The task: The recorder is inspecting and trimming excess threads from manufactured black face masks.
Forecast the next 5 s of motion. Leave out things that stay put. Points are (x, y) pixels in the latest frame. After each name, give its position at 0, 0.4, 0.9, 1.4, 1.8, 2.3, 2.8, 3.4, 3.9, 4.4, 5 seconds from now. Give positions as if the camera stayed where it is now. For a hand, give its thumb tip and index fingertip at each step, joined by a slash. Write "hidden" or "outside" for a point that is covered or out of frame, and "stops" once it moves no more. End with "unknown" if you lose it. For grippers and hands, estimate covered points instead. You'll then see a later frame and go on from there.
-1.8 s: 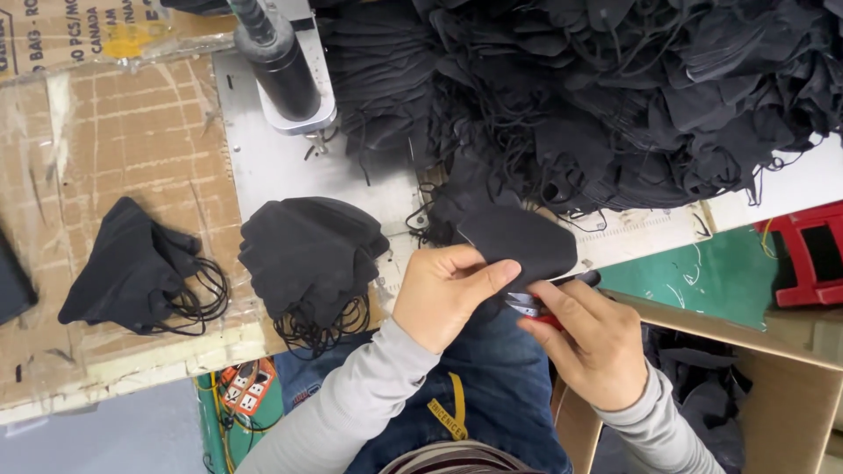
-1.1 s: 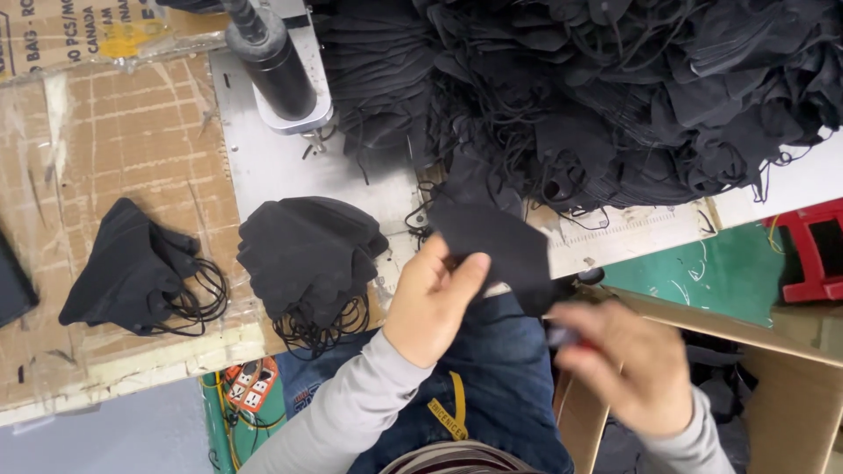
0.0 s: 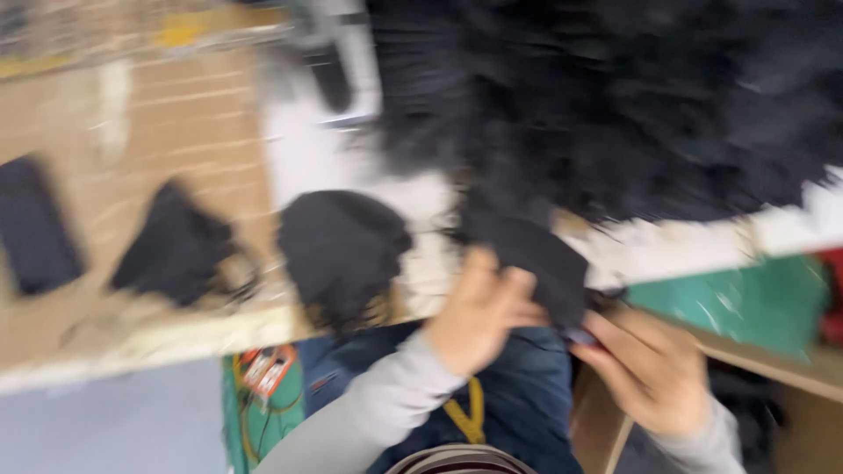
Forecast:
red thread snips: (585, 340) (613, 295) (408, 285) (481, 241) (580, 240) (674, 183) (544, 291) (546, 357) (564, 303) (630, 277) (589, 242)
black face mask: (529, 263) (348, 234) (351, 258) (348, 240) (332, 257) (332, 257) (332, 257) (332, 257) (332, 257) hidden hidden
black face mask: hidden hidden hidden (516, 192) (523, 218) (541, 227) (516, 211) (517, 223) (498, 215) (393, 247) (323, 254)
left hand: (524, 279)/(523, 265) (335, 262)/(333, 256) (332, 272)/(332, 271) (353, 258)/(353, 227) (338, 256)/(335, 227) (512, 248)/(518, 244) (513, 234)/(517, 242) (506, 243)/(514, 232) (465, 218)/(478, 208) (378, 260)/(368, 272) (387, 283)/(381, 263)
right hand: (585, 352)/(594, 316) (575, 295)/(571, 272) (384, 282)/(373, 240) (458, 233)/(469, 208) (554, 240)/(569, 227) (642, 207)/(629, 187) (534, 304)/(540, 263) (538, 359)/(533, 317) (549, 320)/(557, 272) (590, 285)/(604, 260) (567, 233)/(600, 215)

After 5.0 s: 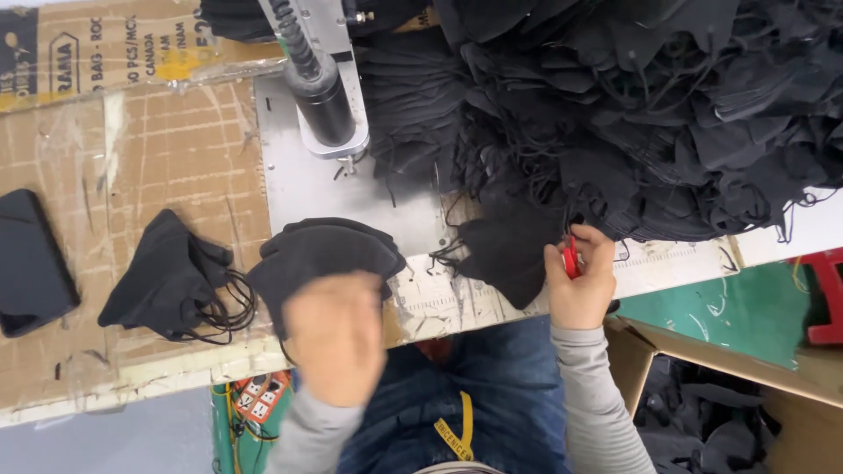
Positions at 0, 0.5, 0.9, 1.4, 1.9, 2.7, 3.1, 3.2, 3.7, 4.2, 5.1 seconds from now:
red thread snips: (569, 254) (582, 250) (609, 276) (520, 302) (515, 303) (560, 324) (536, 321) (537, 319) (586, 334) (542, 334) (655, 287)
black face mask: (511, 250) (522, 237) (481, 186) (509, 214) (504, 217) (467, 231) (471, 232) (469, 232) (478, 245) (335, 256) (322, 269)
black face mask: hidden hidden (512, 318) (512, 318) (512, 318) (512, 318) (512, 318) (512, 318) (512, 318) (512, 318) (566, 285)
left hand: (376, 302)/(370, 283) (485, 249)/(485, 233) (431, 201)/(440, 203) (453, 224)/(461, 228) (454, 237)/(460, 234) (459, 259)/(470, 230) (463, 260)/(474, 228) (461, 262)/(473, 231) (468, 274)/(481, 236) (339, 269)/(332, 234) (506, 293)/(467, 220)
right hand: (548, 246)/(577, 228) (554, 243)/(555, 238) (599, 267)/(580, 242) (510, 310)/(514, 269) (507, 315)/(511, 277) (556, 321)/(549, 279) (526, 332)/(527, 284) (526, 331)/(529, 283) (553, 344)/(549, 297) (518, 318)/(514, 313) (624, 296)/(622, 285)

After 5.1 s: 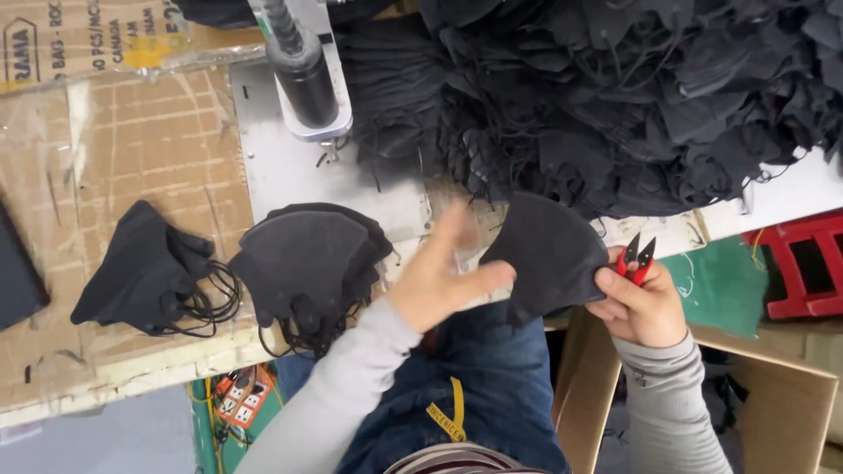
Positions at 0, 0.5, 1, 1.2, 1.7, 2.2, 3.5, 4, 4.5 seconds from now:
red thread snips: (632, 263) (678, 230) (661, 255) (550, 289) (532, 294) (545, 335) (598, 197) (617, 213) (616, 265)
black face mask: (545, 255) (587, 240) (517, 222) (519, 214) (507, 216) (498, 229) (316, 257) (328, 253) (328, 253)
black face mask: hidden hidden hidden hidden hidden hidden (568, 180) (582, 185) (528, 213)
left hand: (490, 273)/(450, 204) (480, 295)/(488, 263) (509, 250)/(504, 254) (511, 252)/(513, 248) (507, 261)/(509, 255) (494, 265)/(495, 251) (307, 271)/(269, 270) (498, 256)/(501, 248) (522, 224)/(519, 227)
right hand: (604, 275)/(602, 264) (650, 240)/(651, 230) (642, 265)/(629, 243) (543, 301)/(545, 261) (525, 309)/(530, 267) (541, 332)/(540, 297) (592, 196)/(604, 175) (605, 199)/(618, 189) (595, 275)/(595, 250)

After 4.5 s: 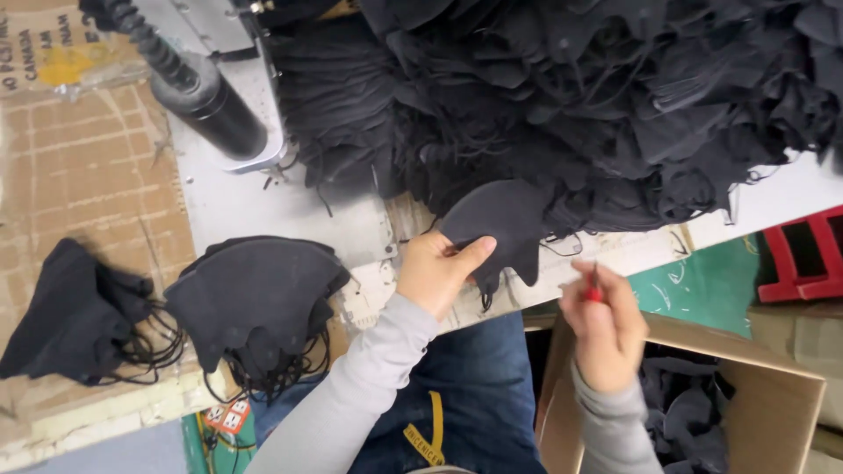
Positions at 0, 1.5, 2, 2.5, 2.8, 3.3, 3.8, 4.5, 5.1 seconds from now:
red thread snips: (593, 288) (663, 346) (733, 413) (560, 228) (583, 303) (552, 334) (581, 246) (617, 252) (641, 375)
black face mask: (498, 229) (601, 305) hidden hidden hidden hidden hidden hidden hidden
small bunch of black masks: hidden hidden hidden (544, 184) (543, 237) (515, 281) (521, 273) (495, 267) (495, 267)
black face mask: hidden hidden hidden hidden hidden hidden (516, 235) (533, 259) (567, 394)
right hand: (570, 299)/(569, 272) (644, 339)/(645, 336) (703, 404)/(710, 413) (564, 229)/(564, 211) (559, 284)/(565, 274) (539, 321)/(538, 302) (552, 242)/(564, 233) (580, 259)/(585, 253) (612, 382)/(609, 373)

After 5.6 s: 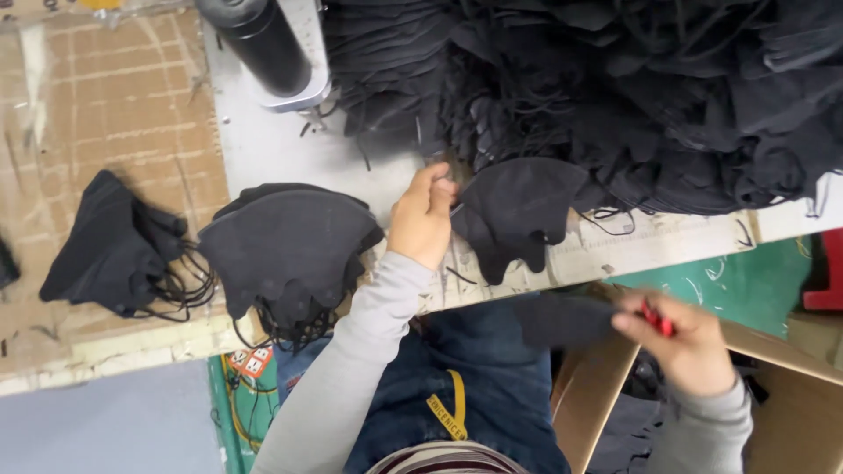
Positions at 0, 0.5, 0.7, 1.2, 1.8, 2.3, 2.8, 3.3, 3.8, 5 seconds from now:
red thread snips: (655, 319) (615, 238) (575, 270) (584, 321) (694, 444) (747, 419) (567, 255) (615, 259) (430, 233) (454, 238)
small bunch of black masks: (516, 211) (515, 230) (513, 263) (536, 308) (657, 417) (654, 418) hidden hidden hidden hidden
stack of black masks: (290, 254) (290, 254) (290, 254) (290, 254) (290, 254) (290, 254) (290, 254) (316, 272) (311, 274) (246, 255)
bunch of black masks with loops: hidden hidden hidden hidden hidden (559, 170) (536, 219) (548, 218) stops
left hand: (443, 183)/(443, 166) (450, 223)/(459, 190) (474, 259)/(489, 228) (531, 322)/(529, 265) (541, 411)/(551, 415) (570, 182)/(566, 181) (516, 266)/(512, 257) (283, 272)/(283, 194) (285, 270)/(279, 227) (278, 291)/(202, 165)
right hand: (618, 323)/(625, 315) (569, 235)/(583, 220) (546, 270)/(567, 236) (548, 323)/(565, 299) (679, 428)/(695, 443) (727, 393)/(722, 388) (566, 255)/(580, 234) (565, 256)/(578, 236) (407, 252)/(419, 210) (290, 293)/(282, 191)

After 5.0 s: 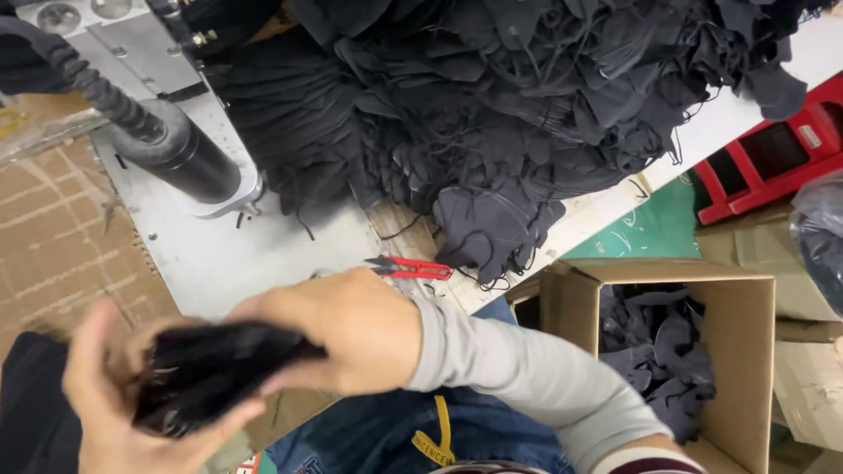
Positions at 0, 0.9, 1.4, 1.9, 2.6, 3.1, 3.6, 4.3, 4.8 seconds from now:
red thread snips: (411, 269) (411, 269) (411, 269) (411, 269) (423, 282) (281, 290) stops
stack of black masks: (217, 371) (256, 334) outside hidden hidden hidden hidden hidden hidden
bunch of black masks with loops: (490, 229) (490, 229) (490, 229) (490, 229) (490, 229) (476, 254) (481, 345) (447, 376) (442, 344)
few black masks: hidden hidden hidden hidden hidden hidden (518, 226) (500, 197) hidden
left hand: (260, 392)/(144, 299) (280, 360)/(226, 309) outside outside (409, 295)/(412, 271) (287, 303)/(258, 269) (442, 365)/(452, 335) (416, 408)/(426, 388) (405, 365)/(416, 340)
right hand: (274, 393)/(237, 299) (255, 370)/(217, 292) (428, 311)/(410, 290) (486, 285)/(481, 273) (509, 306)/(509, 289) (500, 260)/(516, 244) (501, 343)/(502, 322) (474, 234)/(493, 207) (475, 335)/(462, 318)

